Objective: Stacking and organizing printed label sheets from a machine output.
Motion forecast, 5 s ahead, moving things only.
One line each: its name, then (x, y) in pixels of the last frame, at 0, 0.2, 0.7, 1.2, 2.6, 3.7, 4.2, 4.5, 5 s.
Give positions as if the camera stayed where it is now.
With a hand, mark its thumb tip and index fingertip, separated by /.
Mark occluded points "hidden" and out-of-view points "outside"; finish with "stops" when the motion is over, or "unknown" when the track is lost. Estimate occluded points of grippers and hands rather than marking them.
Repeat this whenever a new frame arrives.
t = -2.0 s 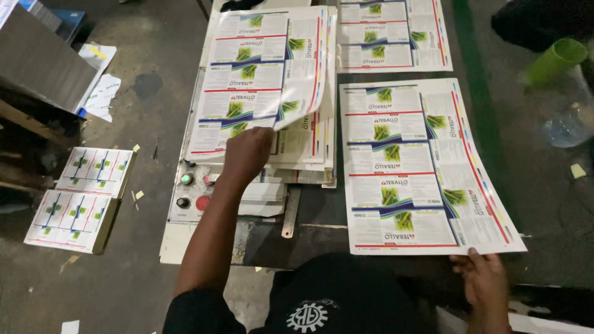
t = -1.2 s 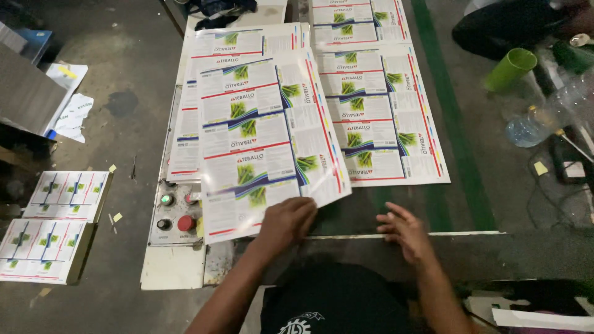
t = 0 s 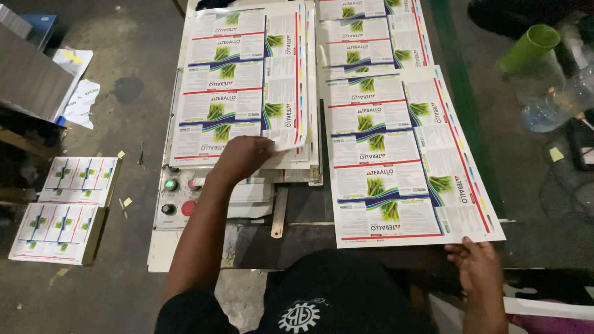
printed label sheet: (405, 156) (407, 156) (391, 137) outside stops
printed label sheet: (241, 85) (243, 80) (238, 98) (227, 96) (426, 182) (325, 17) stops
printed label sheet: hidden hidden hidden (273, 145) (253, 103) (221, 113) (235, 133) (284, 156) (349, 164)
left hand: (275, 157)/(271, 149) (258, 134)/(258, 134) (271, 160)/(265, 160) (235, 133)/(235, 138) (279, 172)/(279, 169) (281, 174)/(282, 165) (304, 190)/(302, 180) (362, 220)/(365, 203) (299, 164)/(283, 129)
right hand: (466, 239)/(464, 232) (462, 240)/(460, 233) (445, 212)/(444, 205) (421, 214)/(420, 204) (468, 266)/(471, 256) (416, 172)/(430, 154) (392, 158)/(398, 145) unknown

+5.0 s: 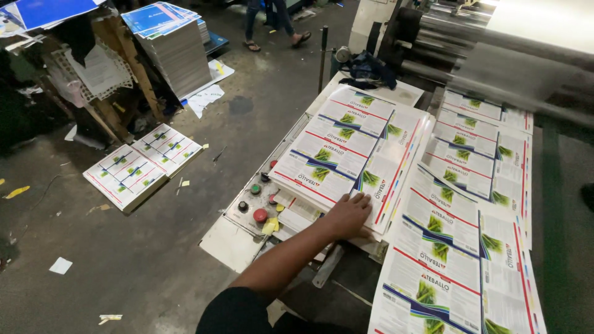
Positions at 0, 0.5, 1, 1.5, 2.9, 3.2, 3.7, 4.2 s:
printed label sheet: (433, 260) (468, 292) (472, 246) (493, 158) (493, 158) (493, 158) (493, 158) hidden
printed label sheet: (353, 153) (366, 151) (382, 151) (364, 140) (462, 293) (486, 272) (491, 235) (567, 162)
printed label sheet: hidden hidden hidden (364, 190) (348, 151) (366, 161) (366, 170) (389, 200)
left hand: (373, 237)/(373, 202) (356, 216)/(356, 217) (360, 204)/(358, 203) (346, 154)/(344, 160) (342, 216)/(342, 215) (357, 214)/(356, 209) (356, 219)/(355, 213) (401, 298)/(404, 288)

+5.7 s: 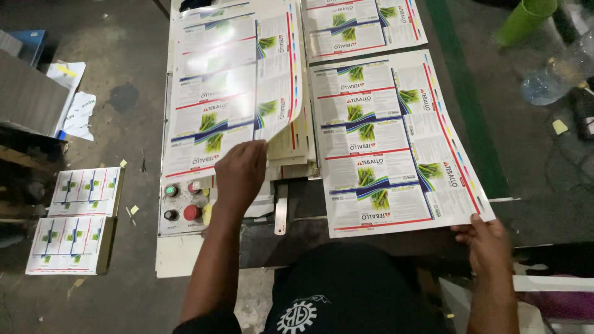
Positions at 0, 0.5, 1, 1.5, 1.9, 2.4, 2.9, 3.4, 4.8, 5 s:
printed label sheet: (394, 144) (351, 6) (351, 6) (351, 6) (351, 6) (351, 6) (351, 6) (351, 6) hidden hidden
printed label sheet: (234, 93) (248, 123) (287, 152) (366, 138) (404, 152) (398, 149) (388, 115) (344, 22) stops
printed label sheet: hidden (187, 42) (187, 42) (187, 42) (199, 93) (230, 91) (245, 107) (278, 157) (393, 154) (382, 151)
printed label sheet: hidden hidden hidden hidden hidden hidden (223, 19) (223, 19) (216, 94) (224, 110)
left hand: (265, 146)/(263, 145) (292, 179)/(290, 174) (365, 221)/(361, 207) (286, 158)/(278, 140) (276, 160)/(270, 148) (261, 142)/(262, 139) (278, 162)/(276, 157) (362, 220)/(361, 211) (260, 148)/(258, 147) (276, 168)/(275, 166)
right hand: (473, 213)/(469, 210) (450, 190)/(454, 182) (378, 203)/(370, 200) (453, 193)/(450, 187) (482, 216)/(481, 208) (473, 214)/(471, 207) (447, 180)/(443, 175) (374, 212)/(363, 207) (472, 220)/(468, 214) (465, 216)/(461, 209)

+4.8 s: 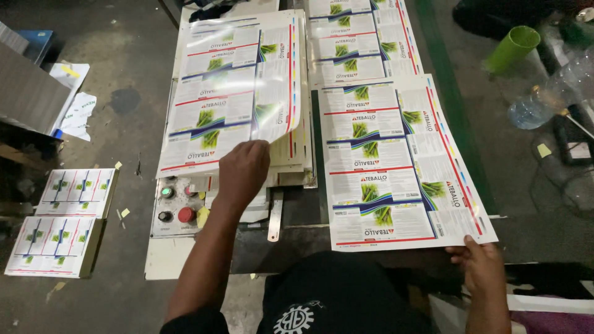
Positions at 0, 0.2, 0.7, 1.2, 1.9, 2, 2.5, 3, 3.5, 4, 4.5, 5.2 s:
printed label sheet: (399, 162) (389, 158) (363, 42) (363, 42) (363, 42) (363, 42) (363, 42) (363, 42) (363, 42) (363, 42) hidden hidden
printed label sheet: (234, 95) (242, 110) (242, 138) (281, 168) (391, 160) (397, 163) (405, 165) (396, 144) (384, 18) stops
printed label sheet: hidden hidden (212, 90) (212, 90) (212, 90) (212, 90) (244, 93) (253, 108) (229, 102) (287, 152) (360, 148) (401, 160)
printed label sheet: hidden hidden hidden hidden hidden hidden hidden hidden (271, 147) (271, 147) (235, 114) (246, 101)
left hand: (268, 151)/(266, 149) (282, 171)/(281, 169) (305, 193)/(303, 189) (374, 238)/(370, 225) (280, 168)/(272, 147) (279, 168)/(272, 148) (264, 148)/(264, 146) (274, 158)/(270, 157) (234, 133)/(234, 135) (358, 218)/(354, 207) (299, 182)/(299, 173) (271, 160)/(271, 157)
right hand: (468, 237)/(464, 230) (461, 232)/(458, 226) (441, 203)/(443, 195) (384, 221)/(374, 217) (469, 226)/(467, 221) (473, 231)/(470, 224) (474, 240)/(470, 234) (447, 213)/(445, 207) (431, 206)/(435, 198) (368, 207)/(354, 206) (430, 213)/(428, 207) (463, 234)/(462, 226)

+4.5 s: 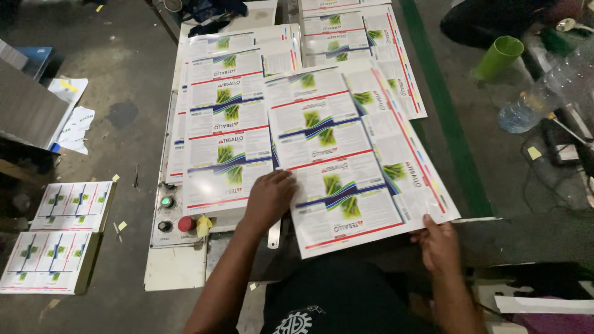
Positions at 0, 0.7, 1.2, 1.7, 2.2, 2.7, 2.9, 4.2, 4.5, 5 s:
printed label sheet: (353, 156) (392, 165) (380, 142) (363, 62) (363, 62) (363, 62) (363, 62) (363, 62) (363, 62) hidden
printed label sheet: (232, 128) (243, 116) (246, 130) (281, 153) (330, 164) (396, 165) (404, 169) (362, 51) stops
printed label sheet: hidden hidden (236, 62) (236, 62) (236, 62) (236, 62) (243, 105) (291, 147) (300, 162) (376, 163)
left hand: (296, 192)/(295, 183) (268, 171)/(268, 169) (273, 175)/(270, 173) (337, 214)/(335, 209) (306, 192)/(305, 182) (277, 179)/(272, 165) (271, 172)/(268, 166) (329, 209)/(328, 204) (349, 227)/(346, 216) (278, 181)/(269, 159)
right hand: (425, 217)/(423, 211) (458, 237)/(456, 229) (430, 200)/(427, 197) (370, 221)/(363, 211) (406, 213)/(401, 208) (465, 228)/(462, 223) (471, 238)/(467, 233) (373, 220)/(367, 210) (369, 217)/(361, 216) (449, 226)/(444, 220)

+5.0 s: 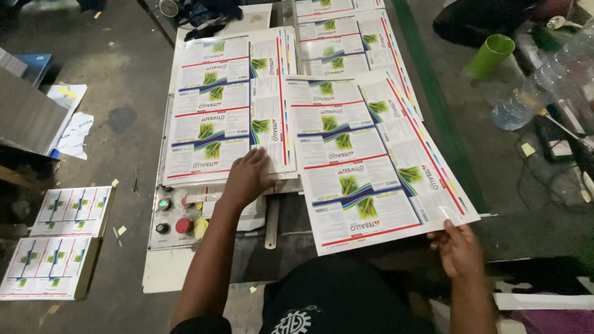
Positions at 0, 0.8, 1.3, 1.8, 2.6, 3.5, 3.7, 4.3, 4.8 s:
printed label sheet: (371, 160) (386, 166) (372, 138) (353, 50) (353, 50) (353, 50) (353, 50) (353, 50) hidden
printed label sheet: (230, 104) (236, 112) (236, 134) (276, 160) (384, 162) (381, 160) (375, 145) (360, 67) (360, 67)
printed label sheet: hidden hidden (225, 61) (225, 61) (225, 61) (239, 107) (246, 122) (282, 155) (331, 162)
left hand: (276, 180)/(267, 159) (264, 158)/(261, 159) (280, 177)/(277, 176) (350, 226)/(342, 219) (283, 181)/(274, 158) (264, 162)/(262, 163) (270, 170)/(269, 168) (350, 223)/(346, 215) (292, 184)/(292, 175)
right hand: (447, 222)/(442, 216) (456, 236)/(452, 230) (431, 198)/(427, 196) (362, 221)/(351, 218) (449, 223)/(446, 218) (443, 228)/(438, 224) (434, 207)/(431, 204) (365, 225)/(356, 219) (415, 219)/(410, 213)

